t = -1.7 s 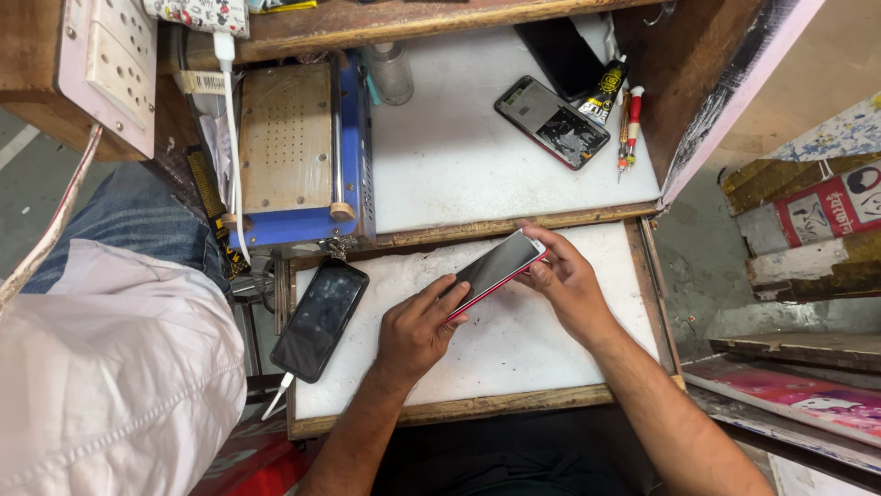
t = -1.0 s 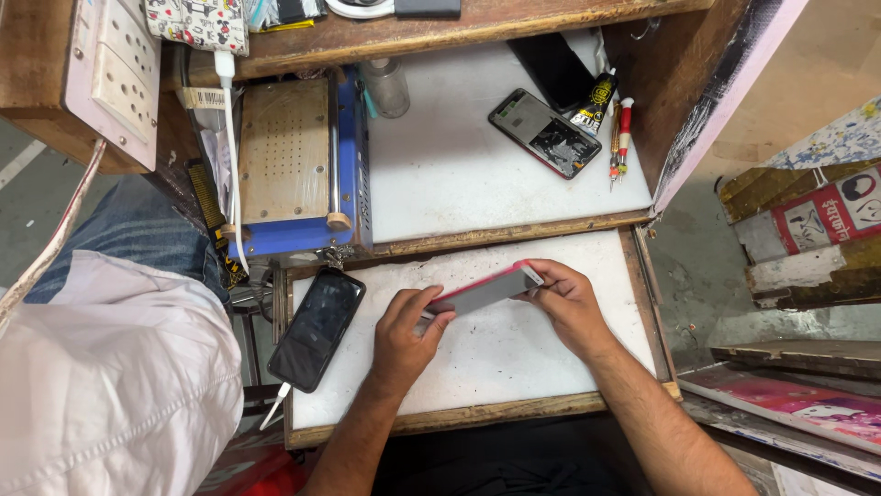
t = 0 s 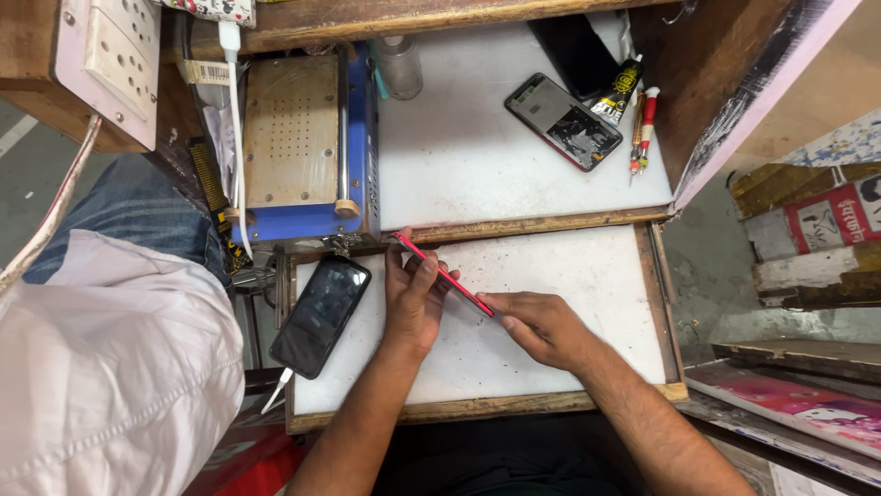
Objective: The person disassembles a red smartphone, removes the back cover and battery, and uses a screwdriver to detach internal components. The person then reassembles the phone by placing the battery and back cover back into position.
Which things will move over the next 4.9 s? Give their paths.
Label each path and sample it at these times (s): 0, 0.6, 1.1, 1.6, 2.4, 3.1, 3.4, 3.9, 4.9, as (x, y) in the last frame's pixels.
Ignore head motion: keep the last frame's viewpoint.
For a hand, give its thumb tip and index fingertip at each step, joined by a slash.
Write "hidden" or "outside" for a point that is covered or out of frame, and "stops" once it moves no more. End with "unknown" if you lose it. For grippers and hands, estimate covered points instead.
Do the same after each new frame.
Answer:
smartphone body: (445, 276) (445, 277) (445, 273) (446, 270) (445, 268) (446, 264) (444, 262) (441, 267) (449, 294)
red phone back cover: (447, 276) (452, 275) (455, 270) (460, 271) (461, 267) (461, 263) (459, 257) (456, 268) (464, 278)
left hand: (435, 261)/(412, 231) (459, 279)/(411, 234) (461, 278)/(409, 230) (469, 281)/(408, 234) (469, 277)/(409, 231) (470, 271)/(416, 230) (470, 271)/(414, 231) (463, 279)/(413, 231) (457, 298)/(449, 234)
right hand: (500, 321)/(482, 298) (504, 316)/(485, 293) (505, 318)/(484, 289) (503, 318)/(483, 290) (502, 313)/(481, 287) (502, 307)/(482, 281) (497, 298)/(477, 268) (502, 316)/(478, 278) (490, 339)/(479, 284)

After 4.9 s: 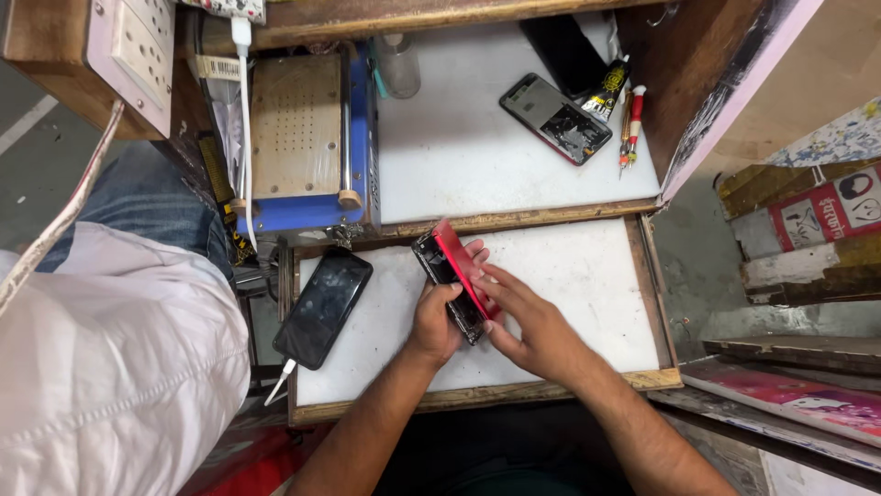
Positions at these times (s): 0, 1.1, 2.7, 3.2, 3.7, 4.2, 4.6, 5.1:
smartphone body: (447, 287) (448, 295) (438, 315) (438, 315) (464, 315) (464, 313) (487, 319) (494, 314)
red phone back cover: (463, 269) (550, 259) (559, 257) stops
black phone battery: (456, 296) (460, 293) (453, 306) (453, 306) (467, 289) (434, 264) stops
left hand: (455, 290)/(447, 229) (438, 302)/(436, 283) (320, 444)/(289, 286) (464, 363)/(434, 270) (459, 323)/(435, 274) (427, 294)/(406, 249) (444, 332)/(435, 305) (454, 328)/(440, 295)
right hand: (487, 329)/(476, 275) (572, 296)/(570, 253) unknown

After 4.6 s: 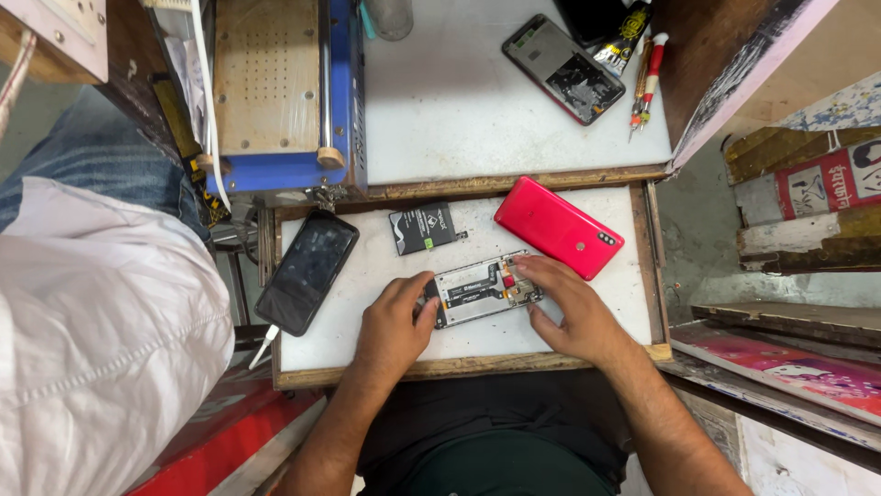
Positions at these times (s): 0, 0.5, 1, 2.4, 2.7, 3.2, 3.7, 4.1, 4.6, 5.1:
smartphone body: (479, 289) (485, 283) (478, 284) (495, 282) (493, 273) (476, 277) (478, 281) (486, 280) stops
red phone back cover: (557, 227) (557, 227) (557, 227) (557, 227) (563, 221) (588, 247) (573, 225) stops
left hand: (434, 299)/(426, 271) (444, 295)/(431, 261) (443, 316)/(434, 264) (471, 343)/(465, 321) (479, 340)/(457, 297) (440, 330)/(433, 277) (439, 330)/(438, 276) (485, 341)/(465, 301) (472, 343)/(466, 305) (451, 338)/(461, 309)
right hand: (533, 307)/(519, 263) (551, 290)/(536, 275) (531, 289)/(525, 266) (565, 272)/(563, 259) (554, 268)/(572, 226) (592, 289)/(604, 246) (560, 266)/(558, 242) (519, 292)/(510, 267) (538, 301)/(513, 280) (538, 293)/(523, 276)

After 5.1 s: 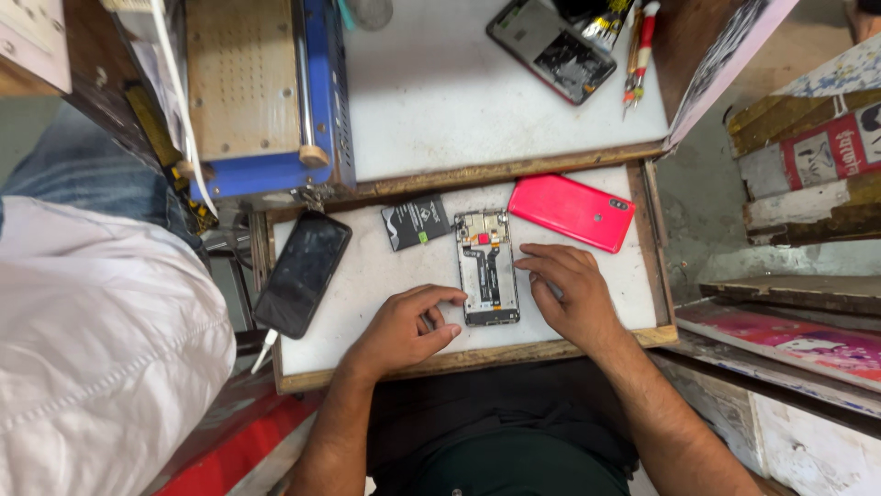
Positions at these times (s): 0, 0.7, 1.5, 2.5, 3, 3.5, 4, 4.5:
smartphone body: (486, 267) (486, 267) (486, 267) (482, 264) (483, 249) stops
red screwdriver with white cap: (644, 48) (625, 27) (581, 23) (400, 294) (433, 306) (440, 304) stops
broken gray phone housing: (551, 50) (551, 50) (519, 25) outside stops
left hand: (453, 332)/(461, 302) (434, 300)/(446, 276) (437, 293)/(449, 273) (413, 290)/(379, 259) (456, 310)/(433, 285) (460, 306)/(440, 282) (459, 308)/(439, 288) (458, 307)/(442, 292)
right hand: (539, 281)/(522, 265) (613, 88)/(637, 8) (561, 36)/(570, 50) (482, 311)/(461, 269) (479, 315)/(468, 286) (478, 316)/(466, 287) (477, 315)/(466, 286) (484, 300)/(475, 278)

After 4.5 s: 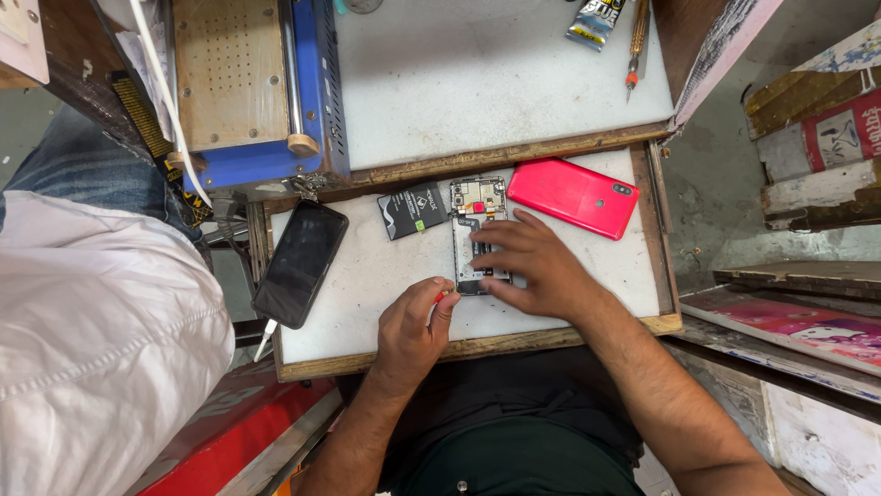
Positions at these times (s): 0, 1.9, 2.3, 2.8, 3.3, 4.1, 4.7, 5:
red phone back cover: (573, 197) (573, 197) (573, 197) (555, 193) (555, 182) (569, 186) (609, 214) (587, 224)
left hand: (457, 296)/(439, 281) (450, 300)/(448, 288) (455, 305)/(460, 277) (455, 296)/(456, 261) (456, 300)/(467, 264) (454, 306)/(480, 275) (453, 302)/(471, 270) (454, 299)/(473, 271)

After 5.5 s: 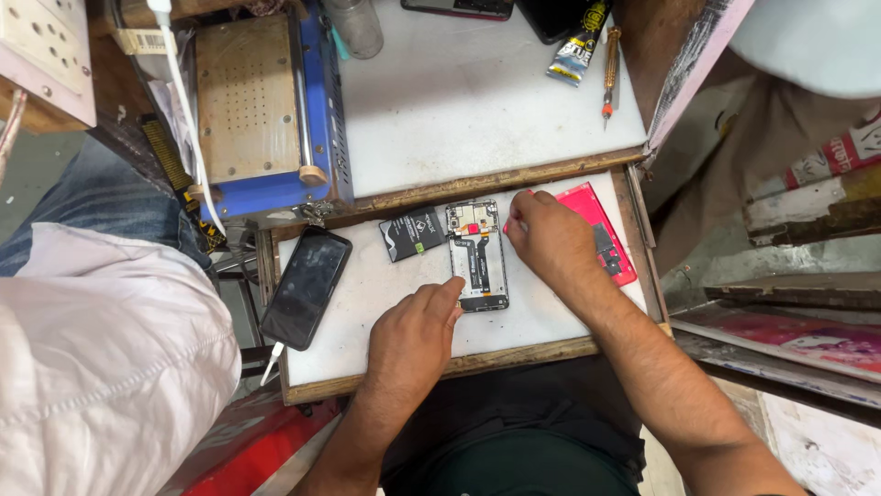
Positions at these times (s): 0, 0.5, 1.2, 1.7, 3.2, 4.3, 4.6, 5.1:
red phone back cover: (600, 234) (600, 234) (557, 227) (569, 233) stops
black phone battery: (413, 234) (413, 234) (413, 234) (413, 234) (413, 234) (416, 231) (415, 236) (392, 258)
red screwdriver with white cap: hidden hidden hidden hidden (405, 304) (394, 250) (399, 270) (411, 312)
small red plastic strip: (509, 223) (576, 215) (553, 200) stops
left hand: (460, 313)/(458, 280) (456, 313)/(452, 285) (453, 315)/(460, 291) (453, 316)/(460, 291) (412, 301)/(390, 287) (399, 273)/(390, 238) (420, 261)/(398, 228) (427, 311)/(413, 293)
right hand: (509, 222)/(515, 211) (558, 224)/(565, 208) (544, 264)/(547, 225) (470, 321)/(466, 297) (479, 321)/(469, 300) (465, 306)/(460, 296) (462, 306)/(458, 297) (474, 301)/(475, 293)

